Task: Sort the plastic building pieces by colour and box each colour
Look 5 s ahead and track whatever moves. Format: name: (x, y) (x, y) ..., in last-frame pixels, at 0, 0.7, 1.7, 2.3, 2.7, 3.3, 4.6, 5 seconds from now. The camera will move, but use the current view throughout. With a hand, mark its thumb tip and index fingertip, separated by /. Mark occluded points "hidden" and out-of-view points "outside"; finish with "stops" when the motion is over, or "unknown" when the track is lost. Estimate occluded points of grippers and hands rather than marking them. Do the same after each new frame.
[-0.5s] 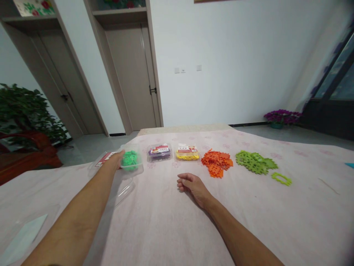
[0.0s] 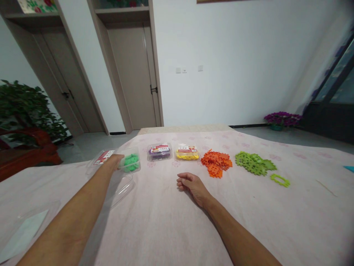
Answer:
shallow clear plastic box: (122, 188) (137, 209) (161, 196) (161, 195) (161, 196) (161, 197) (161, 199) (163, 197)
clear lid with white label: (23, 235) (23, 235) outside (25, 239) (70, 214) stops
clear lid with red label: (101, 160) (101, 160) (101, 160) (101, 160) (101, 163) hidden (96, 179) (96, 179)
heap of orange pieces: (216, 162) (216, 162) (216, 162) (216, 162) (216, 162) (216, 162) (214, 166) (209, 189)
right hand: (180, 180)/(179, 177) (181, 179)/(180, 176) (180, 181)/(179, 179) (180, 182)/(178, 178) (180, 182)/(178, 179) (180, 182)/(178, 180) (206, 155)/(209, 153) (201, 170)/(200, 170)

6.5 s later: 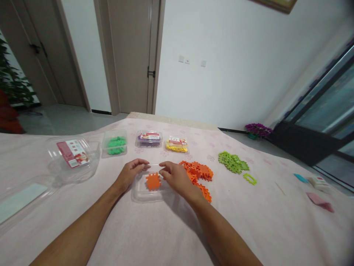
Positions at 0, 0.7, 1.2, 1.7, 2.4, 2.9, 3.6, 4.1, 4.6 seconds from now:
orange square window piece: hidden (182, 183) (183, 183) (172, 172) (163, 181) (163, 181) (163, 181) hidden hidden
orange openwork gear piece: hidden hidden hidden hidden hidden (189, 177) (166, 179) stops
left hand: (147, 165)/(148, 164) (156, 178)/(159, 181) (160, 181)/(155, 186) (146, 163)/(147, 162) stops
right hand: (162, 171)/(159, 166) (190, 173)/(187, 170) (188, 177)/(183, 176) (175, 166)/(171, 165) (194, 178)/(187, 175) (196, 178)/(192, 176) (172, 171)/(167, 170) (192, 177)/(182, 173) unknown

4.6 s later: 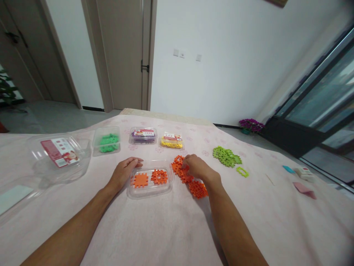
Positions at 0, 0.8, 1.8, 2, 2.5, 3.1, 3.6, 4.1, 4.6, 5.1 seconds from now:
solid orange toothed piece: hidden (157, 169) (144, 181) (144, 181) (144, 181) (144, 181) (144, 181) (144, 181) hidden hidden
solid orange square piece: hidden hidden (191, 167) (190, 164) (161, 173) (162, 176) stops
solid orange gear piece: hidden hidden (186, 178) (186, 178) (186, 178) (186, 178) (182, 164) (153, 172) (145, 179) (145, 179)

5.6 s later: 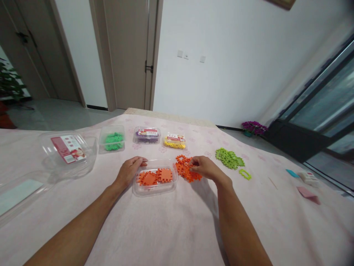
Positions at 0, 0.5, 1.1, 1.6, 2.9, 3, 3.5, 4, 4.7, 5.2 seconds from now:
small bunch of orange pieces: (190, 172) (167, 170) (163, 170) (161, 170) (153, 174) (157, 172) (157, 172) (157, 172) hidden hidden
orange open frame piece: hidden hidden hidden hidden hidden hidden (182, 158) (181, 160) (156, 163) (147, 170)
left hand: (144, 158)/(147, 162) (144, 158)/(147, 161) (144, 158)/(147, 161) (143, 158)/(148, 161) (148, 164)/(149, 160) (149, 166)/(149, 159) (150, 167)/(149, 160) (144, 159)/(144, 157) (148, 161)/(149, 159) (147, 161)/(149, 159)
right hand: (193, 169)/(192, 169) (171, 164)/(170, 163) (164, 163)/(164, 164) (161, 165)/(160, 166) (164, 167)/(153, 167) (168, 163)/(159, 161) (196, 160)/(192, 154) (186, 163)/(184, 162) (163, 165)/(155, 160) (157, 174)/(145, 173)

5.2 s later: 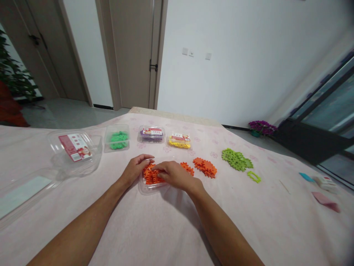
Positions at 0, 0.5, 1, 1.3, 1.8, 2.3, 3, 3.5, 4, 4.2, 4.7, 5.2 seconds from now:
orange open frame piece: (152, 171) (151, 171) (161, 163) hidden hidden hidden hidden (158, 160) (156, 170) hidden hidden hidden
round orange lattice gear: (187, 169) (187, 169) (187, 169) (187, 169) (187, 169) (187, 169) (187, 169) (187, 169) (187, 169) (187, 169) (188, 169) (179, 158)
left hand: (151, 161)/(153, 159) (152, 161)/(154, 159) (152, 161)/(155, 159) (154, 164)/(154, 159) (154, 165)/(154, 159) (154, 164)/(154, 159) (154, 165)/(154, 160) (154, 160)/(156, 160) (158, 167)/(156, 159) (159, 168)/(157, 161) (154, 161)/(154, 159) (151, 159)/(151, 159)
right hand: (161, 175)/(149, 174) (158, 175)/(151, 175) (162, 163)/(159, 161) (157, 171)/(150, 170) (155, 178)/(146, 178) (154, 179)/(150, 183) (153, 185)/(150, 189) (164, 157)/(160, 158) (189, 157)/(186, 154) (197, 165)/(194, 159) (187, 175)/(187, 169) (178, 158)/(175, 155)

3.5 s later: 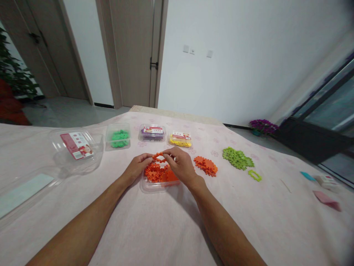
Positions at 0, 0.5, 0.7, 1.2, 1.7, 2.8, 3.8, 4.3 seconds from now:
orange open frame piece: (159, 159) (157, 169) hidden hidden hidden hidden hidden hidden
round orange lattice gear: (188, 168) (188, 168) (188, 168) (189, 168) (181, 157) (168, 172) (169, 167) (172, 157)
left hand: (155, 159)/(157, 159) (159, 165)/(157, 158) (160, 166)/(158, 159) (155, 159)/(155, 158) (152, 158)/(152, 157) (156, 166)/(156, 158) (153, 169)/(156, 159) (153, 169)/(156, 159)
right hand: (165, 156)/(161, 156) (190, 156)/(187, 153) (198, 163)/(195, 158) (188, 173)/(188, 168) (179, 156)/(176, 154) (173, 171)/(170, 171) (176, 163)/(169, 161) (177, 155)/(171, 154)

